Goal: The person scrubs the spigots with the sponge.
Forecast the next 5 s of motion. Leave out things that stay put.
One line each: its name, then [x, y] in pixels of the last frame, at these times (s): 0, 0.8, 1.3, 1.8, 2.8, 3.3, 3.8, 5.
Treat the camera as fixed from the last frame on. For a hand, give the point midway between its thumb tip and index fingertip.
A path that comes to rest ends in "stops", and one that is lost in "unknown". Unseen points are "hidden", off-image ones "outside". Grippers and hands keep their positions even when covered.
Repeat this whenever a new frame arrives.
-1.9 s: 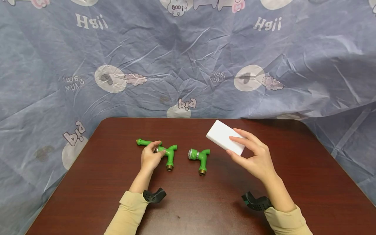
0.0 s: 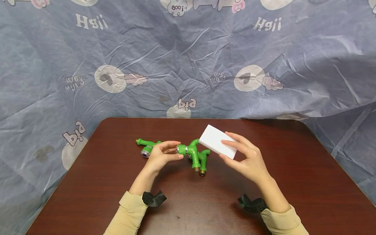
white sponge: [219, 142] [211, 146] [211, 144] [215, 142] [216, 150] [214, 147] [216, 143] [215, 144]
green spigot: [192, 151] [202, 157] [202, 156] [202, 155] [193, 142] [194, 143] [198, 151] [195, 155]
left hand: [185, 150] [196, 152] [196, 152] [197, 152] [187, 144] [190, 145] [192, 146] [195, 149]
right hand: [228, 150] [219, 153] [220, 153] [222, 151] [224, 156] [222, 155] [224, 151] [223, 150]

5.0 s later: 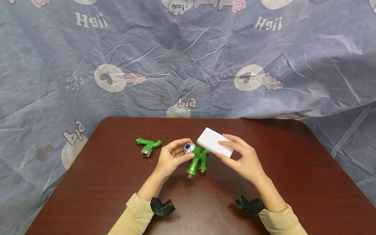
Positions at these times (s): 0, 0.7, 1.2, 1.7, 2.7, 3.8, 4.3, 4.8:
white sponge: [216, 143] [207, 150] [212, 144] [211, 145] [214, 147] [206, 156] [211, 151] [217, 144]
green spigot: [195, 154] [187, 167] [192, 155] [191, 155] [192, 156] [184, 150] [189, 148] [191, 148]
right hand: [223, 150] [217, 158] [220, 153] [219, 154] [222, 154] [215, 162] [218, 157] [223, 151]

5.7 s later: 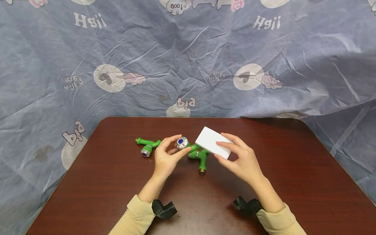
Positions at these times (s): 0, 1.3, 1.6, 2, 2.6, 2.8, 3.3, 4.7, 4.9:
white sponge: [214, 143] [216, 142] [212, 145] [206, 150] [205, 151] [209, 147] [212, 147] [214, 148] [215, 145]
green spigot: [188, 146] [200, 155] [202, 158] [203, 164] [206, 136] [204, 160] [203, 159] [194, 145] [194, 148]
left hand: [190, 142] [196, 153] [197, 154] [197, 154] [196, 153] [197, 153] [196, 152] [192, 148] [193, 149]
right hand: [221, 151] [224, 150] [221, 153] [215, 157] [214, 158] [216, 157] [219, 155] [223, 156] [223, 153]

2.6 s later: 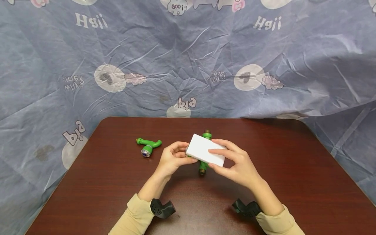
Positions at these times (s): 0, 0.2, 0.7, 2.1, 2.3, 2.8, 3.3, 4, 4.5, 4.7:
white sponge: [206, 151] [209, 148] [212, 147] [214, 149] [215, 145] [208, 150] [221, 142] [225, 141] [219, 143] [217, 144]
green spigot: [206, 136] [204, 161] [203, 159] [194, 145] [194, 148] [200, 134] [197, 146] [198, 145] [195, 147] [193, 148]
right hand: [214, 159] [216, 157] [219, 155] [223, 156] [224, 153] [218, 158] [230, 150] [233, 148] [228, 151] [227, 151]

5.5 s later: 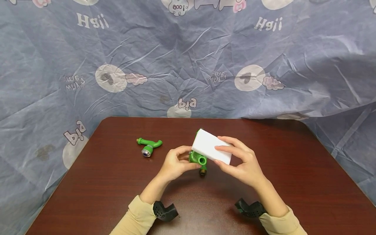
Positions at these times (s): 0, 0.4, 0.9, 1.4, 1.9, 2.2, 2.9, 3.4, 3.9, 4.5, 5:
white sponge: [212, 146] [219, 140] [218, 139] [214, 146] [216, 151] [215, 146] [218, 143] [216, 140] [214, 144] [225, 134] [227, 134]
green spigot: [197, 156] [201, 153] [203, 156] [198, 156] [194, 153] [199, 156] [203, 157] [200, 154] [199, 155] [198, 150] [180, 142]
left hand: [203, 158] [204, 160] [206, 162] [203, 157] [202, 156] [203, 158] [204, 159] [204, 158] [204, 159] [198, 155] [177, 146]
right hand: [221, 155] [227, 150] [226, 149] [223, 154] [224, 157] [225, 154] [227, 151] [225, 152] [223, 154] [232, 143] [234, 143]

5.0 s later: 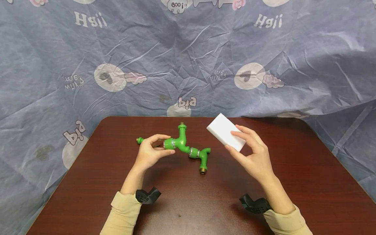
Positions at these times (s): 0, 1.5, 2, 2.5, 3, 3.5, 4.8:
white sponge: [227, 133] [226, 135] [225, 135] [225, 136] [225, 136] [225, 136] [209, 148]
green spigot: [180, 142] [182, 157] stops
green spigot: [141, 141] [141, 141] [141, 141] [151, 145] [150, 144] [164, 137] [198, 159]
left hand: [176, 145] [177, 155] [160, 143] [156, 148] [153, 147] [162, 139] [196, 153]

